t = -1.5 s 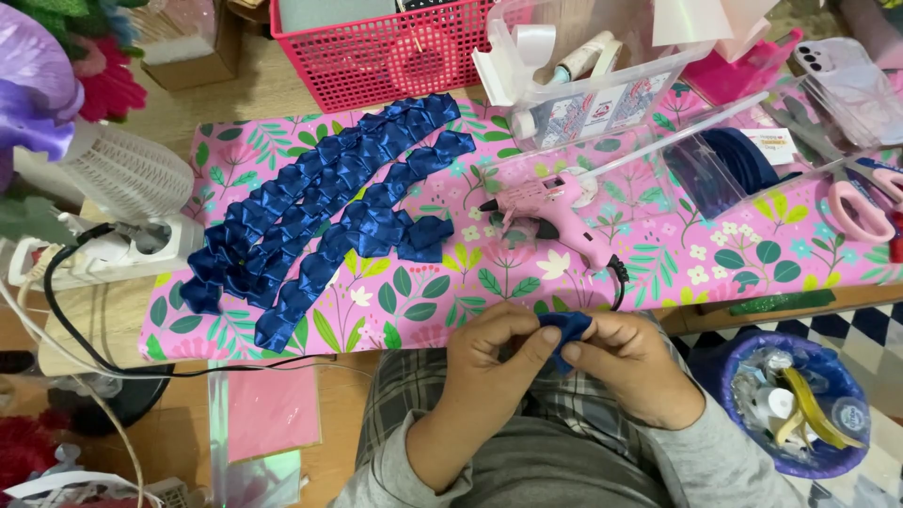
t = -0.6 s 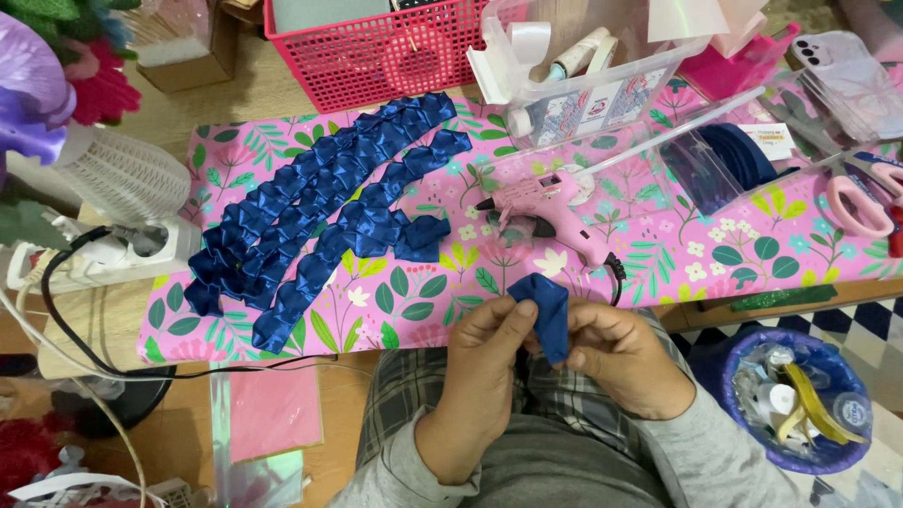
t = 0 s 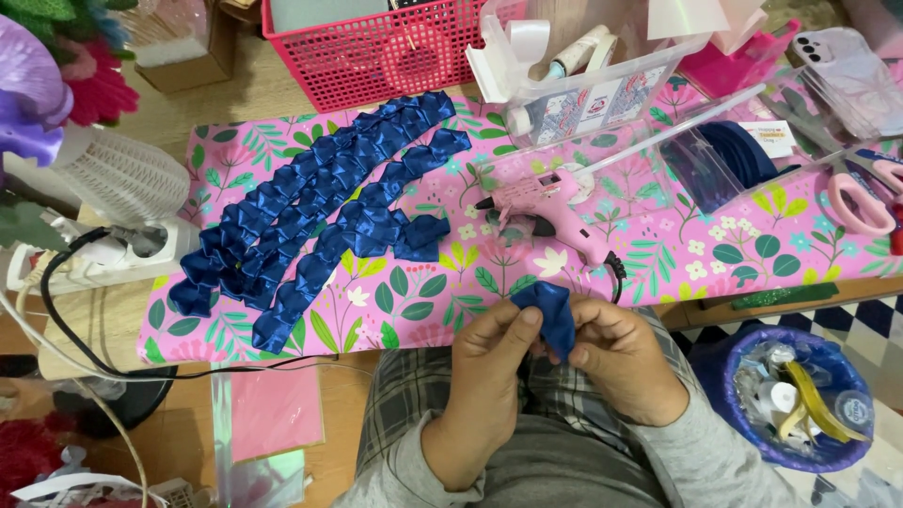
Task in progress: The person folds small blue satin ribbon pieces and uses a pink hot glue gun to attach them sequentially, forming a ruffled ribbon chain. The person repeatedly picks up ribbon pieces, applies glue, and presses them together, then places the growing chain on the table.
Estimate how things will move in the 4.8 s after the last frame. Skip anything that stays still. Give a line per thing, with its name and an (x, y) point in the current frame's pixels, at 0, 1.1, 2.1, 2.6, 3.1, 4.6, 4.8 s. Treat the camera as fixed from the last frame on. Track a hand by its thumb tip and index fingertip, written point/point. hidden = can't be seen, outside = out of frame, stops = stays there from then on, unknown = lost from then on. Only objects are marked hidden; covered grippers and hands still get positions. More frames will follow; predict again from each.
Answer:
blue satin ribbon piece: (550, 313) (551, 310) (567, 330) (565, 323) (560, 313) (420, 223) hidden
blue satin ribbon piece: hidden hidden hidden hidden hidden (766, 118) (789, 144)
left hand: (536, 313)/(536, 343) (541, 317)/(553, 334) (549, 330)/(547, 326) (547, 324)/(548, 324) (535, 316)/(535, 307) (431, 238)/(412, 215) (473, 256)/(461, 235)
right hand: (571, 354)/(560, 333) (568, 349)/(562, 325) (578, 343)/(586, 344) (589, 332)/(584, 325) (613, 336)/(574, 289) (785, 128)/(801, 125) (811, 128)/(837, 121)

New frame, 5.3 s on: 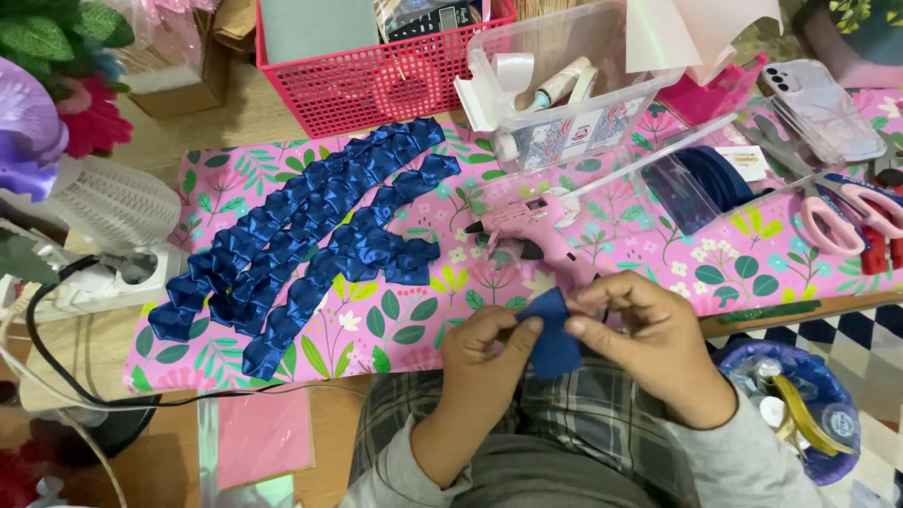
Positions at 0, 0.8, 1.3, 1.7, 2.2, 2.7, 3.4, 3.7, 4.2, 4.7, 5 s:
pink hot glue gun: (533, 226) (554, 222) (660, 289) (612, 357) (592, 366) (590, 362) (611, 353) (607, 350) (588, 390) (570, 382) (580, 377)
blue satin ribbon piece: (552, 333) (480, 305) (505, 324) (511, 332) (518, 338) (519, 337) (517, 343) (516, 343) (490, 312) stops
left hand: (536, 324)/(527, 336) (464, 305)/(466, 323) (490, 311)/(472, 344) (499, 324)/(488, 350) (508, 334)/(499, 355) (511, 335)/(501, 355) (507, 332)/(500, 354) (506, 333)/(500, 355) (472, 309)/(469, 338) stops
right hand: (574, 326)/(581, 304) (556, 266)/(586, 251) (621, 356)/(611, 304) (562, 377)/(578, 373) (532, 388)/(562, 379) (533, 379)/(536, 357) (553, 368)/(580, 366) (553, 360)/(555, 336) (537, 411)/(554, 400) (531, 401)/(543, 394) (537, 399)/(526, 371)

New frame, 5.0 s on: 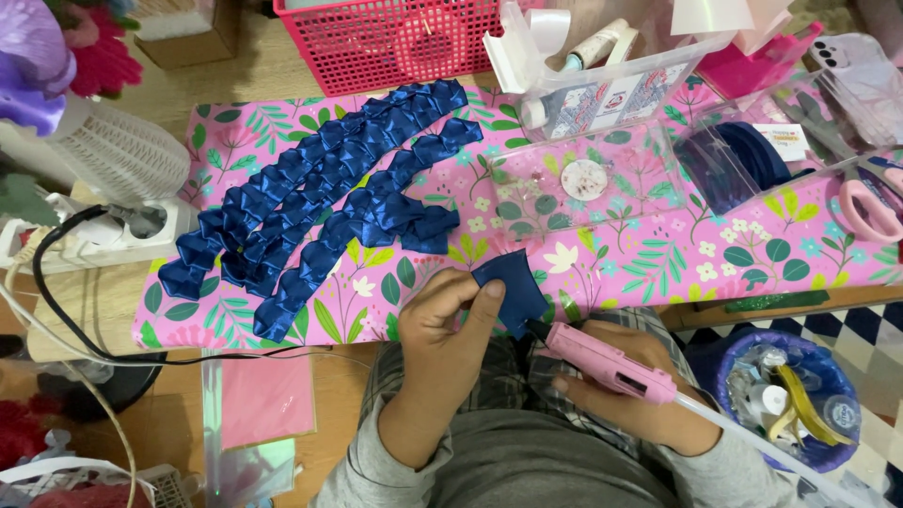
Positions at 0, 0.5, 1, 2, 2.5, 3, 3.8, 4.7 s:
pink hot glue gun: (607, 363) (620, 356) (615, 354) (570, 181) (568, 178) (587, 190) stops
blue satin ribbon piece: (514, 292) (506, 291) (504, 293) (495, 293) (521, 310) (566, 329) (567, 340) (584, 361)
left hand: (497, 285)/(489, 316) (491, 282)/(488, 315) (489, 286)/(490, 311) (475, 284)/(471, 317) (503, 295)/(489, 329) (559, 323)/(543, 358) (569, 334)/(566, 315) (577, 354)/(577, 341)
right hand: (557, 382)/(546, 353) (567, 374)/(561, 345) (568, 370)/(561, 327) (579, 200)/(609, 220) (586, 189)/(606, 179) (593, 319)/(596, 295) (589, 327)/(583, 309) (608, 336)/(595, 318)

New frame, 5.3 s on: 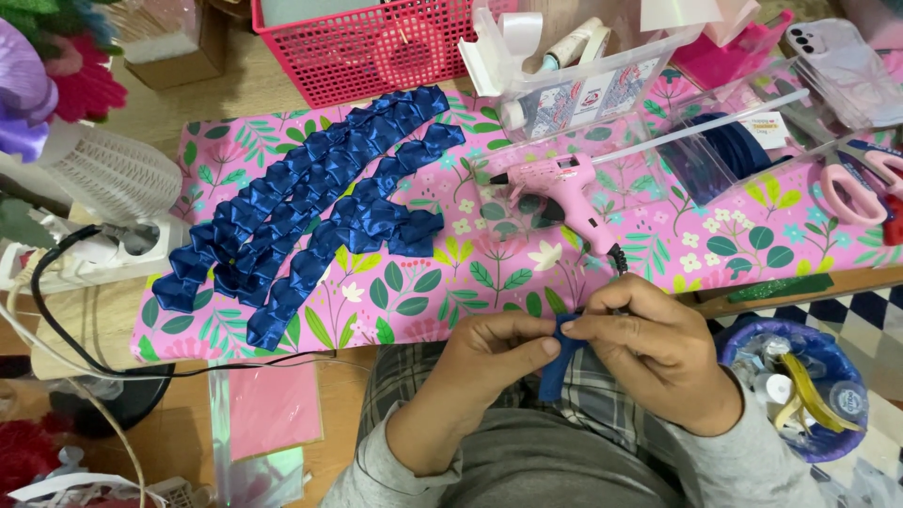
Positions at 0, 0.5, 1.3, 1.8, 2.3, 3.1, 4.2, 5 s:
blue satin ribbon piece: (557, 356) (568, 349) (570, 348) (555, 322) (559, 321) (565, 327) (545, 308) (544, 310)
left hand: (556, 346)/(561, 330) (558, 344)/(559, 335) (563, 345)/(559, 342) (527, 310)/(524, 319) (540, 319)/(532, 320) (551, 333)/(546, 332) (528, 306)/(528, 327) (524, 310)/(522, 323)
right hand: (596, 328)/(569, 326) (618, 339)/(587, 296) (589, 363)/(577, 287) (583, 355)/(554, 320) (578, 351)/(557, 329) (565, 340)/(568, 346) (565, 355)/(549, 333) (563, 364)/(551, 351)

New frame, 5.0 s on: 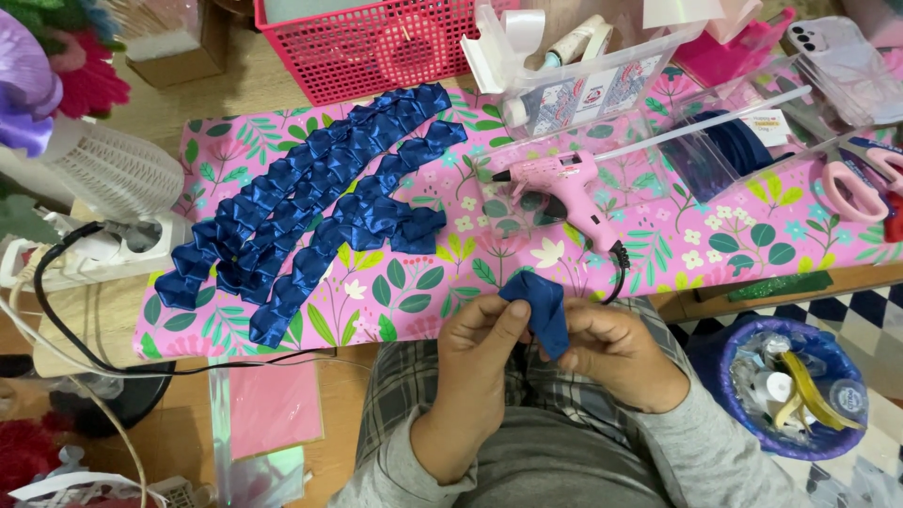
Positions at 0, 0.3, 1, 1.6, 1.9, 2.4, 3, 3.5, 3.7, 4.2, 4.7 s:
blue satin ribbon piece: (542, 308) (549, 315) (558, 311) (546, 311) (561, 318) (519, 281) (380, 209) hidden hidden hidden hidden
blue satin ribbon piece: hidden hidden hidden hidden hidden hidden hidden hidden hidden (720, 134) (728, 159)
left hand: (522, 307)/(520, 320) (530, 315)/(526, 332) (551, 325)/(553, 323) (525, 311)/(529, 318) (542, 323)/(539, 325) (503, 289)/(500, 279) (378, 215)/(364, 183) (375, 216)/(367, 188) (373, 214)/(366, 188) (372, 215)/(363, 189) (431, 249)/(436, 229)
right hand: (560, 361)/(549, 348) (566, 357)/(554, 334) (563, 329)/(556, 322) (600, 350)/(555, 290) (568, 326)/(581, 336) (612, 330)/(559, 269) (761, 123)/(766, 126) (723, 133)/(737, 147) (741, 127)/(740, 137) (716, 127)/(748, 144) (749, 179)/(755, 175)

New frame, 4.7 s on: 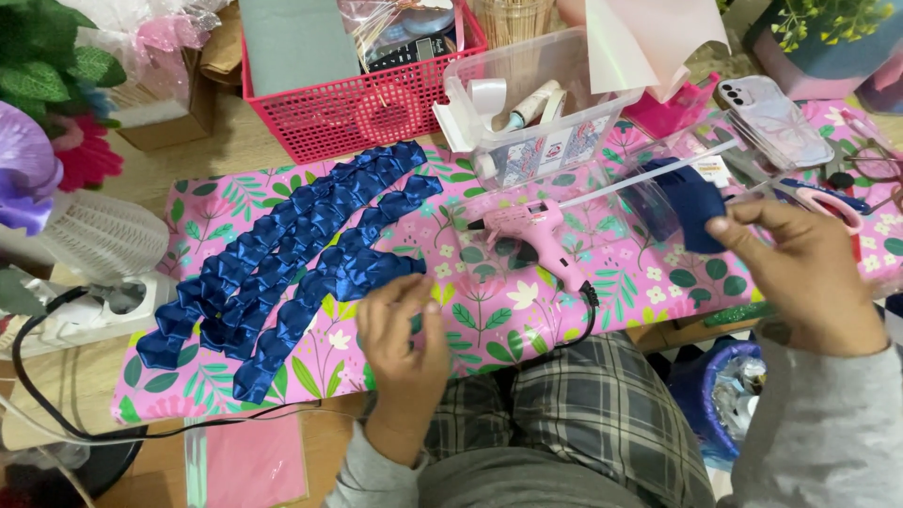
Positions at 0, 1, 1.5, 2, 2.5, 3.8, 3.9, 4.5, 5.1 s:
pink hot glue gun: (532, 226) (532, 226) (532, 226) (532, 220) (530, 219) (575, 361) (576, 363) (573, 361) (596, 349)
blue satin ribbon piece: (694, 207) (544, 338) (555, 362) (557, 376) (525, 371) (508, 349) stops
left hand: (428, 303)/(432, 284) (529, 337)/(524, 363) (522, 357)/(531, 348) (521, 366)/(535, 367) (512, 391)/(521, 391) (496, 339)/(492, 339) stops
right hand: (715, 225)/(719, 221) (564, 323)/(558, 343) (597, 281)/(589, 287) (548, 253)/(569, 230) (539, 248)/(559, 237) (532, 391)/(550, 396) (530, 390)/(553, 400) (527, 386)/(558, 393) (550, 375)/(571, 378)

